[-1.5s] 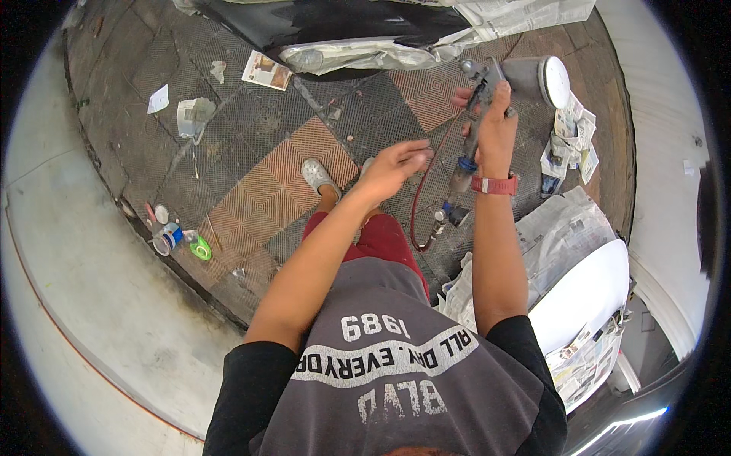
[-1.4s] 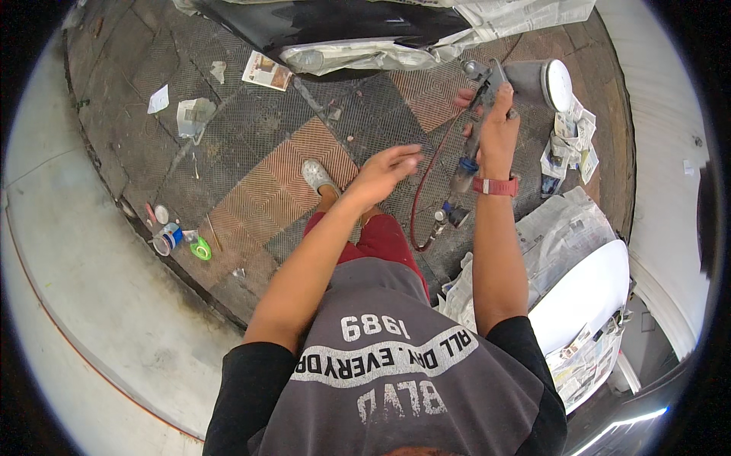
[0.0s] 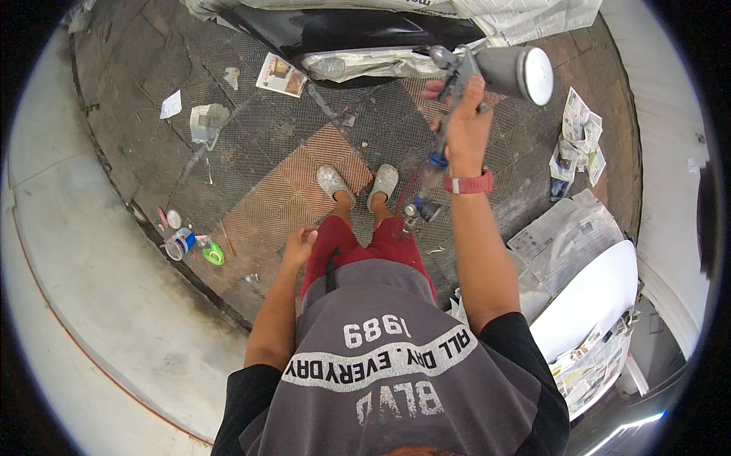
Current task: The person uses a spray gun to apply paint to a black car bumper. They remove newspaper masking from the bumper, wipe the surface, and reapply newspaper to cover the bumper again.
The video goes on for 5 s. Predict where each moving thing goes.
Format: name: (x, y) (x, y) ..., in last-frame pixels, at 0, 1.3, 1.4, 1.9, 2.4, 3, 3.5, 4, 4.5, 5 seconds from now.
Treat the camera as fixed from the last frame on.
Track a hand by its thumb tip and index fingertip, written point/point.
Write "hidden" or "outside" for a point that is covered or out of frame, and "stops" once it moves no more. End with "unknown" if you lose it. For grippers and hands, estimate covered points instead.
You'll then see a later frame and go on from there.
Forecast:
paint spray gun with white-lidded cup: (468, 76) (402, 78) (388, 72) (464, 81) (498, 104) (479, 90) (479, 98) (442, 91) (487, 100) (400, 96)
right hand: (480, 77)/(445, 79) (409, 89)/(377, 90) (396, 80)/(366, 84) (474, 85)/(439, 82) (504, 108)/(476, 104) (483, 94)/(456, 96) (479, 100)/(459, 102) (439, 100)/(421, 105) (485, 103)/(466, 105) (397, 107)/(385, 108)

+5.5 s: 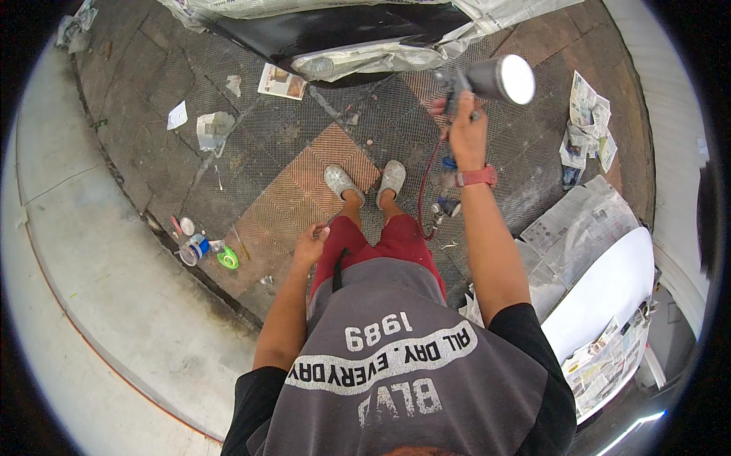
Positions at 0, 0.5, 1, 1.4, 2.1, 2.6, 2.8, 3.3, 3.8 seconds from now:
paint spray gun with white-lidded cup: (465, 88) (441, 77) (433, 64) (484, 69) (395, 42) (520, 138) (512, 205) (470, 252) (440, 261)
left hand: (326, 230)/(323, 224) (326, 227)/(324, 220) (326, 229)/(323, 223) (326, 229)/(324, 223) (324, 230)/(321, 225) (323, 226)/(320, 220) (323, 225)/(320, 219) (347, 229)/(341, 222) (344, 260)/(339, 253)
right hand: (463, 90)/(445, 95) (441, 83)/(421, 91) (433, 69)/(409, 82) (487, 68)/(457, 75) (396, 42)/(370, 54) (513, 149)/(511, 142) (500, 211)/(505, 197) (457, 256)/(465, 246) (437, 272)/(441, 263)

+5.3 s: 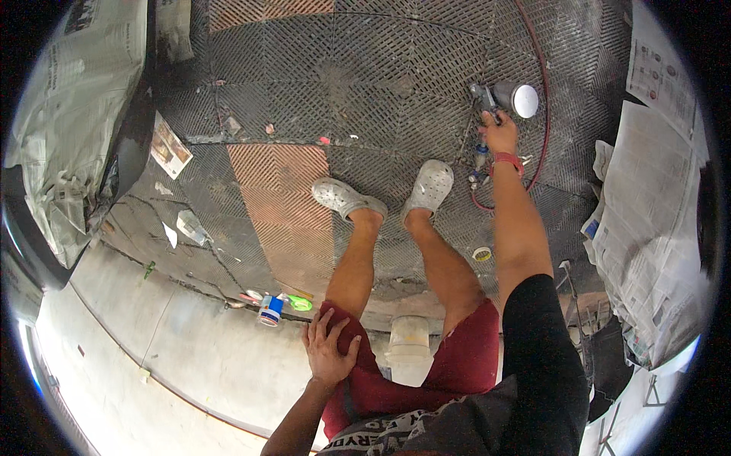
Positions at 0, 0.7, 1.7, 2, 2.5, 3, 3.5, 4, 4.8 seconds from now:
paint spray gun with white-lidded cup: (493, 105) (467, 146) (460, 169) (460, 169) hidden hidden hidden hidden hidden
crumpled masking newspaper with blue patch: (63, 188) (63, 188) (63, 188) (63, 188) (63, 188) (63, 188) (101, 104) (99, 107) (55, 173)
left hand: (358, 338)/(347, 321) (357, 339)/(348, 323) (360, 336)/(347, 315) (336, 350)/(333, 329) (320, 374)/(322, 368) (257, 315)/(252, 298) (207, 215)/(186, 216) (196, 201)/(182, 204) (161, 41)/(191, 23)
right hand: (480, 112)/(488, 112) (479, 161)/(481, 146) (483, 236)/(514, 212) (463, 257)/(488, 227) (365, 175)/(388, 138) outside outside outside outside

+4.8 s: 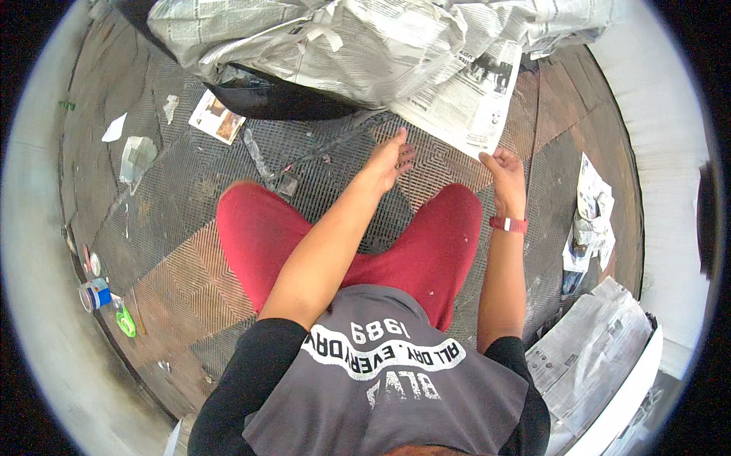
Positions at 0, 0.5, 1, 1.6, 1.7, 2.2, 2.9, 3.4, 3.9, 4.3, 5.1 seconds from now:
crumpled masking newspaper with blue patch: (371, 59) (389, 62) (393, 67) (376, 63) (376, 60) (367, 62) (345, 60) (360, 55) (354, 67) (337, 66) (309, 47)
left hand: (402, 127)/(405, 139) (408, 122)/(414, 128) (418, 138)/(421, 142) (347, 102)/(368, 122) (337, 97)/(356, 111) (347, 102)/(350, 107) (337, 116)/(343, 115) (282, 72)/(284, 73) (275, 105)/(270, 103) (242, 96)/(261, 78) (235, 90)/(286, 58)
right hand: (482, 155)/(483, 154) (498, 171)/(498, 166) (436, 151)/(417, 146) (437, 143)/(445, 135) (441, 144)/(447, 135) (457, 148)/(449, 141) (387, 121)/(383, 114) (397, 131)/(391, 125) (403, 144)/(406, 134) (422, 148)/(420, 135) (401, 98)/(395, 91)

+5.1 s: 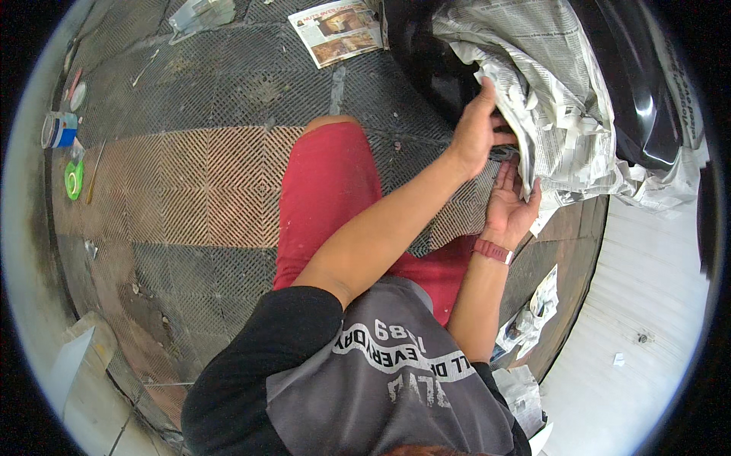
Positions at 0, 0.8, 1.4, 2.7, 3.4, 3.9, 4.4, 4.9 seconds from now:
crumpled masking newspaper with blue patch: (548, 114) (538, 109) (533, 102) (542, 106) (531, 101) (531, 100) (538, 98) (544, 109)
left hand: (480, 75)/(515, 89) (424, 27)/(442, 35) (423, 28)/(434, 28) (470, 53)/(485, 51) (405, 20)/(419, 32) (434, 36)/(432, 32) (462, 28)/(442, 28) (493, 78)/(473, 76)
right hand: (544, 183)/(531, 166) (536, 188)/(535, 178) (536, 188)/(534, 177) (535, 188)/(535, 178) (537, 189)/(536, 179) (536, 189)/(536, 179) (533, 189)/(535, 180) (527, 188)/(532, 179)

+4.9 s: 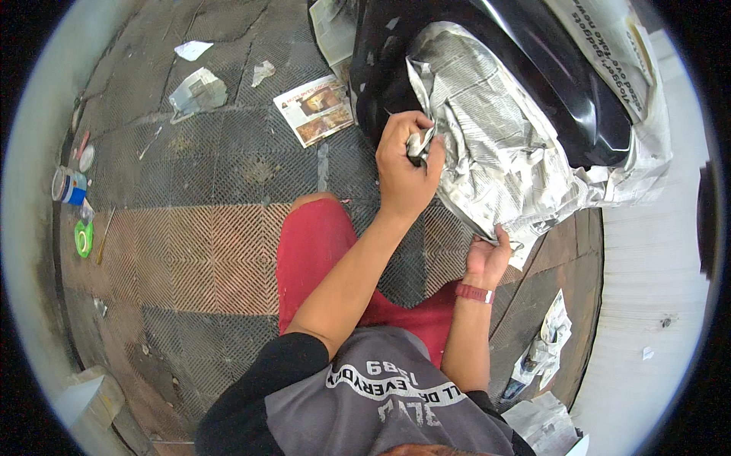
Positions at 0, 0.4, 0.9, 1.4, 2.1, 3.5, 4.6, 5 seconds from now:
crumpled masking newspaper with blue patch: (493, 150) (499, 154) (506, 161) (504, 168) (515, 171) (501, 169) (516, 183) (525, 198)
left hand: (436, 139)/(418, 143) (457, 177)/(441, 182) (465, 199)/(454, 201) (462, 208)/(456, 207) (460, 231)/(479, 201) (430, 72)/(445, 59) (449, 141)/(471, 133) (472, 210)/(496, 205)
right hand: (498, 224)/(504, 215) (514, 226)/(502, 211) (521, 230)/(503, 210) (513, 227)/(492, 207) (479, 195)/(472, 191) (487, 196)/(489, 184) (496, 233)/(501, 217) (506, 247)/(512, 227)

